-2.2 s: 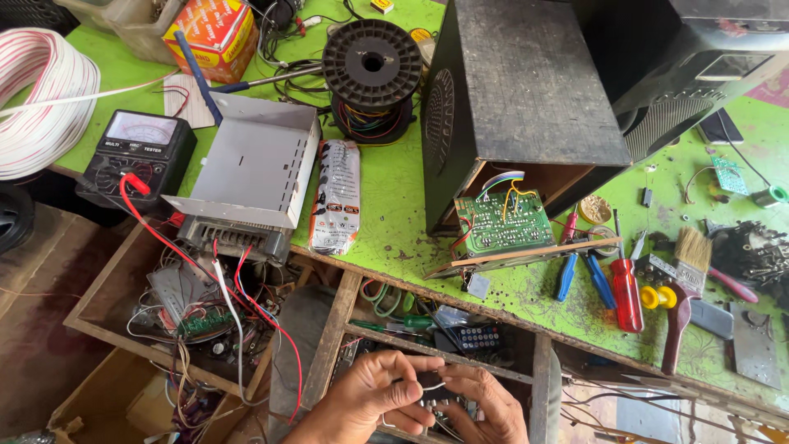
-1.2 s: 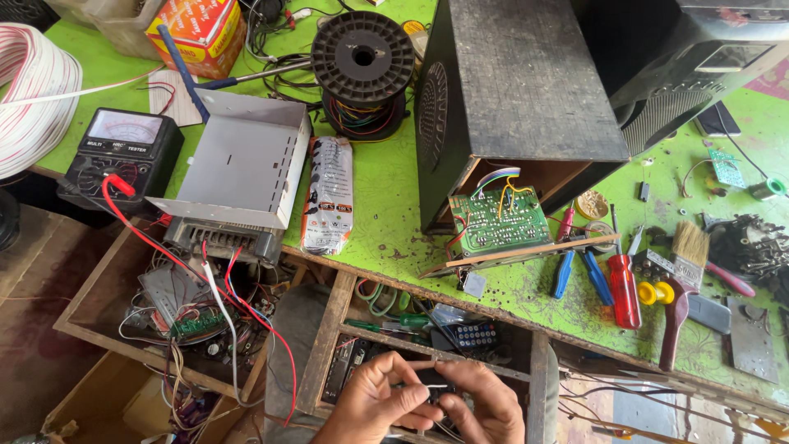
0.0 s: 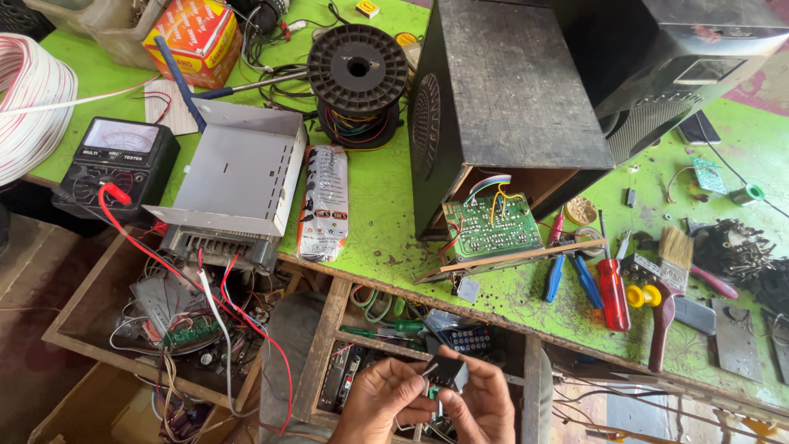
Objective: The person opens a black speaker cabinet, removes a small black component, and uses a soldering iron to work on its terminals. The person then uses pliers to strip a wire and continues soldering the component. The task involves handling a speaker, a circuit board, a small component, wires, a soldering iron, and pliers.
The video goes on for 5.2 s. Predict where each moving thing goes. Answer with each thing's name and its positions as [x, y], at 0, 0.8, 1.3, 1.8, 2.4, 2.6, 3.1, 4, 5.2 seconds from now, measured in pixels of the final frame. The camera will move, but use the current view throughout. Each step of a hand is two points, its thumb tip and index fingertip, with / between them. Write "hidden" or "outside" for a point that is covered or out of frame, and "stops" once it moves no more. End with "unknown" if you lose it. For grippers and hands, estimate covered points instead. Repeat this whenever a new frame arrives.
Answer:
small black connector block: [445, 371] [502, 299] [495, 282] [476, 265] [454, 270] [454, 270] [473, 265] [484, 228] [456, 205]
speaker back panel with circuit board: [505, 250] [507, 242] [504, 244] [499, 242] [491, 241] [492, 241] [492, 239] [469, 238] [459, 226]
left hand: [417, 381]/[415, 379] [429, 276]/[423, 266] [447, 289]/[439, 272] [450, 289]/[436, 259] [440, 295]/[428, 254] [436, 293]/[428, 253] [450, 288]/[449, 241] [434, 218]/[439, 174] [443, 221]/[447, 181]
right hand: [443, 390]/[457, 355] [501, 316]/[511, 282] [481, 294]/[516, 262] [470, 291]/[487, 257] [451, 292]/[478, 257] [450, 293]/[479, 259] [460, 291]/[499, 250] [478, 244]/[496, 213] [478, 208]/[474, 187]

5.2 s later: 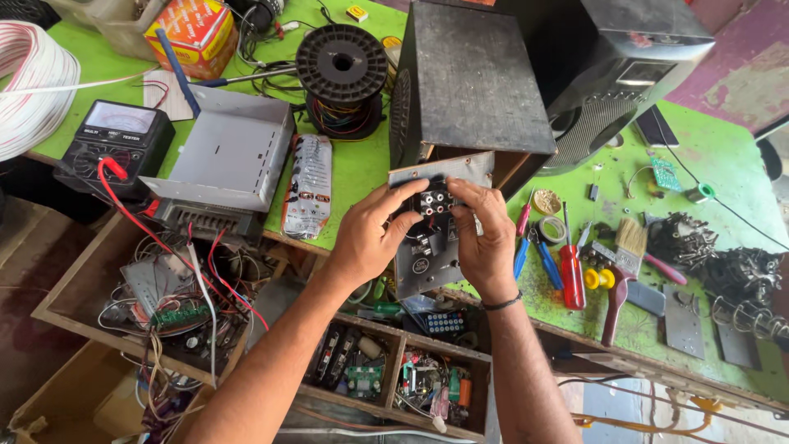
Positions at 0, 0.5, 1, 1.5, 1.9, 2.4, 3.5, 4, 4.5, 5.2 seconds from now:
right hand: [455, 206]/[451, 186] [444, 214]/[447, 191] [445, 210]/[447, 185] [443, 207]/[462, 182] [446, 209]/[459, 196] [436, 223]/[447, 195] [442, 216]/[452, 189] [443, 217]/[457, 185] [445, 215]/[453, 190] [483, 245]/[521, 239]

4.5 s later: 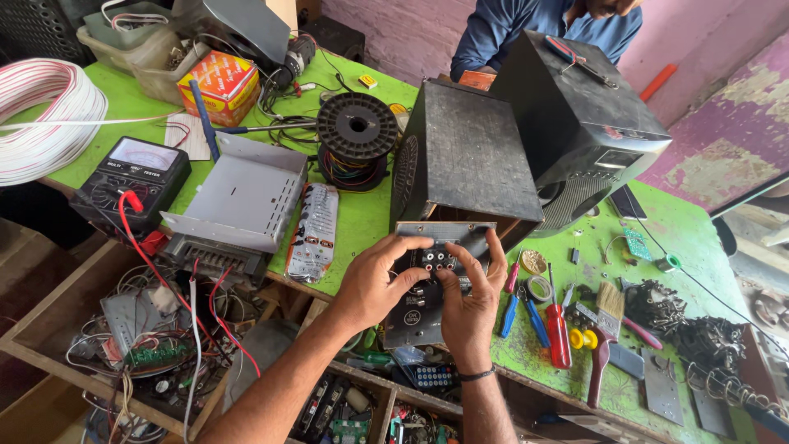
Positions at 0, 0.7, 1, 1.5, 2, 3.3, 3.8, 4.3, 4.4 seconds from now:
small black connector block: [436, 259] [437, 257] [437, 257] [436, 257] [434, 257] [488, 343] [496, 334] stops
left hand: [429, 274]/[428, 240] [428, 275]/[426, 242] [429, 275]/[428, 243] [428, 275]/[426, 243] [426, 274]/[426, 241] [384, 436]/[394, 429] [415, 408]/[419, 406] outside outside
right hand: [439, 270]/[448, 248] [475, 303]/[511, 299] [473, 303]/[468, 275] [468, 300]/[506, 275] [456, 284]/[454, 255] [481, 355]/[500, 335] [487, 363]/[516, 341] outside outside

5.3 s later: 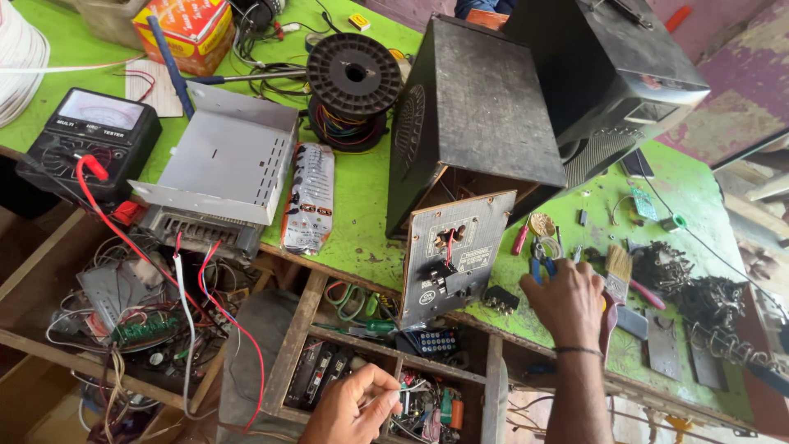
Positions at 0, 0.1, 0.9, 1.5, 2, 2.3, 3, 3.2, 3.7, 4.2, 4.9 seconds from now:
short white wire: [404, 390] [405, 389] [409, 402] [404, 404] [414, 403] [414, 402] [396, 409] [392, 412] [389, 412] [405, 418] [401, 398]
blue-handled wire stripper pliers: [542, 264] [559, 270] [432, 433] [425, 436] outside outside [419, 438] [418, 440] [416, 440] outside [429, 434]
left hand: [393, 397]/[393, 391] [395, 392]/[394, 389] [404, 411]/[404, 401] [400, 411]/[394, 403] [401, 416]/[400, 427] [405, 411]/[400, 420] [396, 415]/[390, 405] [399, 417]/[393, 413] [399, 417]/[395, 407] [394, 424]/[391, 424] [381, 401]/[387, 391]
right hand: [523, 281]/[556, 271] [542, 280]/[565, 265] outside/[426, 398] outside/[414, 412] outside/[391, 440] outside/[398, 426] outside/[414, 403] outside/[412, 403] outside/[407, 415] outside/[401, 432] outside/[418, 410]

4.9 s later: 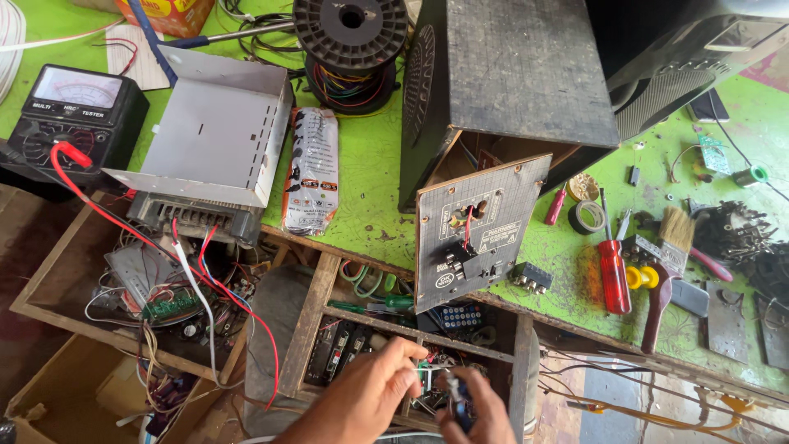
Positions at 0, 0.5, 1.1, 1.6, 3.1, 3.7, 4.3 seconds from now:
short white wire: [429, 368] [429, 380] [429, 382] [439, 392] [433, 363] [431, 380] [441, 400]
blue-handled wire stripper pliers: [459, 400] [445, 406] [446, 410] [444, 419] [627, 246] stops
left hand: [408, 371]/[415, 361] [425, 386]/[423, 370] [427, 389]/[423, 377] [433, 398]/[435, 407] [430, 369]/[432, 368] [413, 393]/[410, 386] [417, 391]/[418, 348]
right hand: [447, 415]/[448, 374] [429, 422]/[430, 374] [435, 425]/[431, 393] [431, 432]/[429, 399] [532, 337]/[520, 314] [440, 390]/[445, 379] [444, 389]/[455, 379]

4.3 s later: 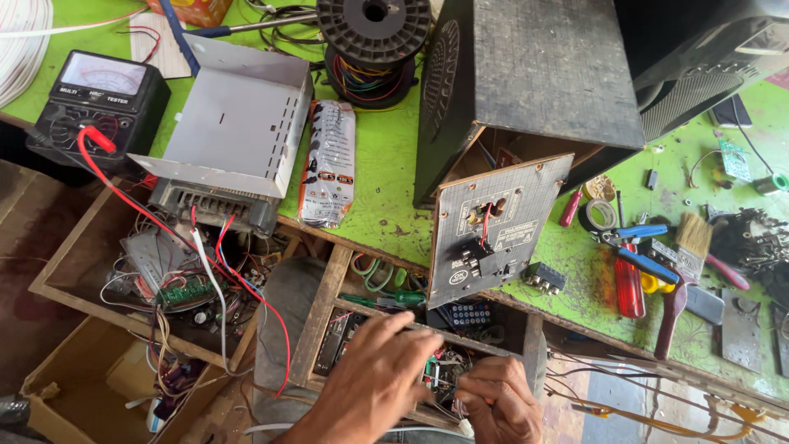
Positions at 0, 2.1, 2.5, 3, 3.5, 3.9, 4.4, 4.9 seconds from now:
short white wire: [449, 397] [424, 365] [432, 382] [431, 377] [432, 376] [429, 375] [414, 362] hidden
round tin of soldering flux: [600, 189] [599, 305] [461, 379] [455, 382] [455, 382] [458, 378] [582, 329] hidden
left hand: [426, 387]/[429, 345] [413, 377]/[403, 372] [423, 395]/[408, 395] [425, 393]/[408, 395] [429, 391]/[412, 391] [422, 389]/[408, 387] [406, 377]/[395, 372] [410, 381]/[414, 376]
right hand: [452, 387]/[463, 377] [576, 325]/[602, 278] [447, 404]/[480, 359] [440, 407]/[469, 363] [442, 404]/[467, 361] [444, 400]/[473, 357] [545, 337]/[592, 315] [537, 294]/[568, 260]

